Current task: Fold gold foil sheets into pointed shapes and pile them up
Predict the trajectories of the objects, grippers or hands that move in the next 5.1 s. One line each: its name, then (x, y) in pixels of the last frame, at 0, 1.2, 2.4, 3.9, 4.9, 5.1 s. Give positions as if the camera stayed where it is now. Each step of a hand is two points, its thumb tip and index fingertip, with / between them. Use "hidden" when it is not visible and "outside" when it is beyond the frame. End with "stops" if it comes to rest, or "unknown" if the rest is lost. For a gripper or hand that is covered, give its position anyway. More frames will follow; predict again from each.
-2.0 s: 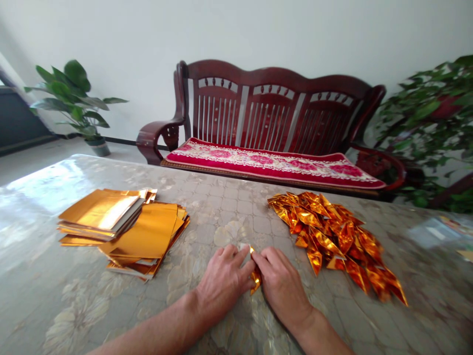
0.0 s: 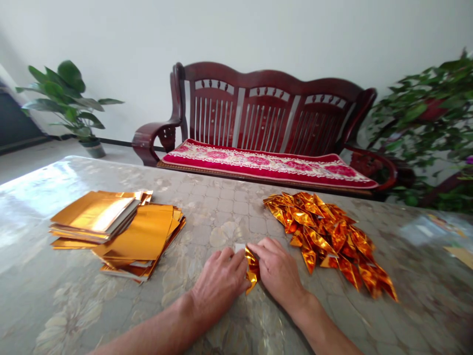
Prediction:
left hand: (248, 280)/(247, 271) (248, 280)/(246, 273) (251, 279)/(246, 266) (234, 264)/(228, 254) (233, 258)/(229, 262) (235, 260)/(235, 257)
right hand: (261, 252)/(247, 247) (260, 250)/(246, 246) (254, 270)/(255, 273) (255, 261)/(246, 239) (253, 259)/(254, 258) (254, 257)/(252, 257)

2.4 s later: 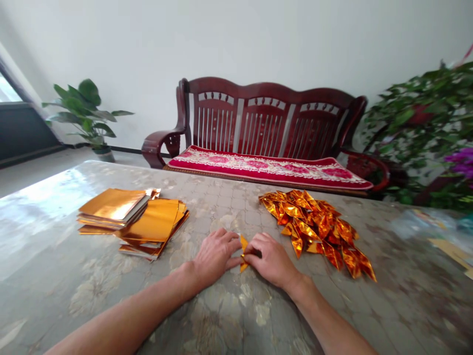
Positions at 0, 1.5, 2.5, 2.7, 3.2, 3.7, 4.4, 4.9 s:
left hand: (245, 260)/(241, 251) (231, 250)/(225, 241) (230, 244)/(227, 247) (232, 246)/(232, 243) (236, 251)/(232, 246) (234, 250)/(231, 253) (242, 268)/(235, 261) (240, 270)/(239, 267)
right hand: (248, 254)/(248, 256) (249, 247)/(241, 228) (247, 246)/(248, 244) (248, 244)/(246, 244) (245, 247)/(245, 244) (247, 246)/(245, 247) (246, 254)/(252, 254) (248, 257)/(249, 263)

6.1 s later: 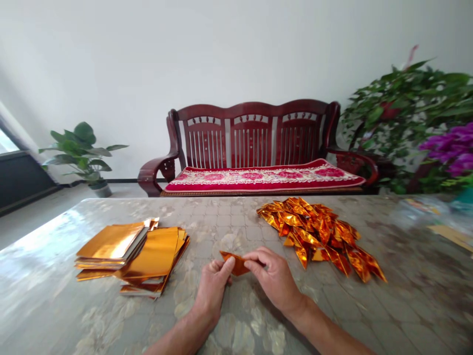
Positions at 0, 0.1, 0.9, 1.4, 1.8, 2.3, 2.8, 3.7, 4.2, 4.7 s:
folded gold foil sheet: (237, 264) (238, 262) (244, 263) (242, 264) (243, 267) (242, 270) (243, 269) (246, 269) (246, 269) (243, 264)
left hand: (234, 256)/(233, 270) (234, 256)/(232, 260) (232, 260)/(228, 259) (234, 257)/(235, 258) (236, 257)/(238, 259) (236, 258)/(237, 260) (237, 261)/(236, 261) (236, 261)/(234, 260) (236, 260)/(234, 263) (231, 257)/(229, 260)
right hand: (247, 260)/(243, 262) (249, 259)/(244, 261) (246, 258)/(240, 253) (245, 261)/(238, 253) (244, 259)/(238, 255) (243, 262)/(235, 252) (244, 260)/(235, 256) (244, 261)/(237, 260) (243, 260)/(238, 259) (246, 259)/(242, 259)

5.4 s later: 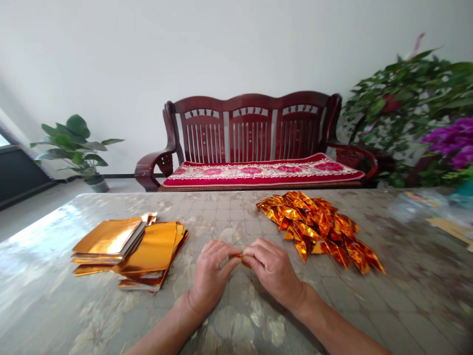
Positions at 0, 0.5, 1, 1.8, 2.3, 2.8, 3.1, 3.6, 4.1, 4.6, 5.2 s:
folded gold foil sheet: (243, 258) (241, 256) (243, 257) (242, 256) (245, 262) (246, 264) (245, 264) (242, 261) (246, 266) (247, 255) (250, 250)
left hand: (239, 256)/(241, 257) (231, 249)/(229, 257) (234, 250)/(233, 256) (235, 251)/(236, 263) (246, 255)/(247, 256) (244, 255)/(244, 263) (241, 254)/(243, 261) (238, 249)/(240, 253) (245, 253)/(246, 261) (242, 251)/(246, 255) (235, 255)/(246, 251)
right hand: (243, 255)/(244, 259) (248, 252)/(244, 252) (250, 250)/(250, 260) (250, 250)/(251, 255) (248, 252)/(254, 264) (251, 248)/(251, 254) (251, 250)/(246, 252) (256, 255)/(239, 244) (248, 247)/(247, 254) (249, 243)/(251, 252) (256, 237)/(259, 248)

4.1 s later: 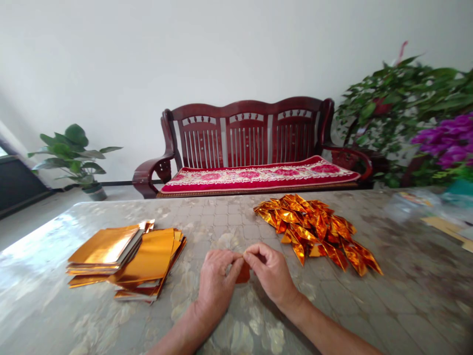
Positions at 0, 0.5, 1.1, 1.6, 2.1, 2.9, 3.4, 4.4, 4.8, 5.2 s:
folded gold foil sheet: (243, 271) (245, 260) (247, 255) (247, 254) (243, 252) (239, 259) (241, 268) (250, 273) stops
left hand: (242, 258)/(244, 266) (239, 256)/(243, 261) (232, 261)/(243, 256) (235, 259)/(241, 261) (231, 252)/(222, 245) (233, 252)/(229, 247) (237, 258)/(228, 250) (240, 261)/(239, 261) (240, 261)/(238, 264) (241, 260)/(237, 266)
right hand: (245, 252)/(244, 259) (246, 248)/(249, 257) (253, 242)/(256, 253) (254, 241)/(255, 252) (252, 246)/(252, 252) (246, 259)/(245, 260) (242, 261)/(237, 263) (244, 260)/(244, 269) stops

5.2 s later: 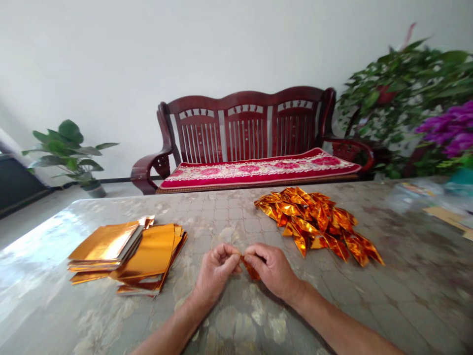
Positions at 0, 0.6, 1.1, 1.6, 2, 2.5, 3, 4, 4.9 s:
folded gold foil sheet: (251, 268) (249, 269) (250, 267) (248, 261) (238, 244) (241, 246) (243, 250) (245, 263) (244, 262)
left hand: (243, 253)/(239, 259) (240, 254)/(238, 265) (243, 255)/(239, 266) (242, 254)/(235, 258) (227, 240)/(221, 244) (229, 243)/(222, 248) (231, 249)/(226, 248) (233, 260)/(237, 265) (233, 262)/(240, 262)
right hand: (245, 254)/(247, 266) (242, 257)/(245, 267) (245, 254)/(244, 263) (252, 243)/(243, 249) (261, 232)/(253, 232) (252, 240)/(248, 235) (254, 247)/(255, 246) (254, 259)/(256, 263) (254, 260)/(251, 262)

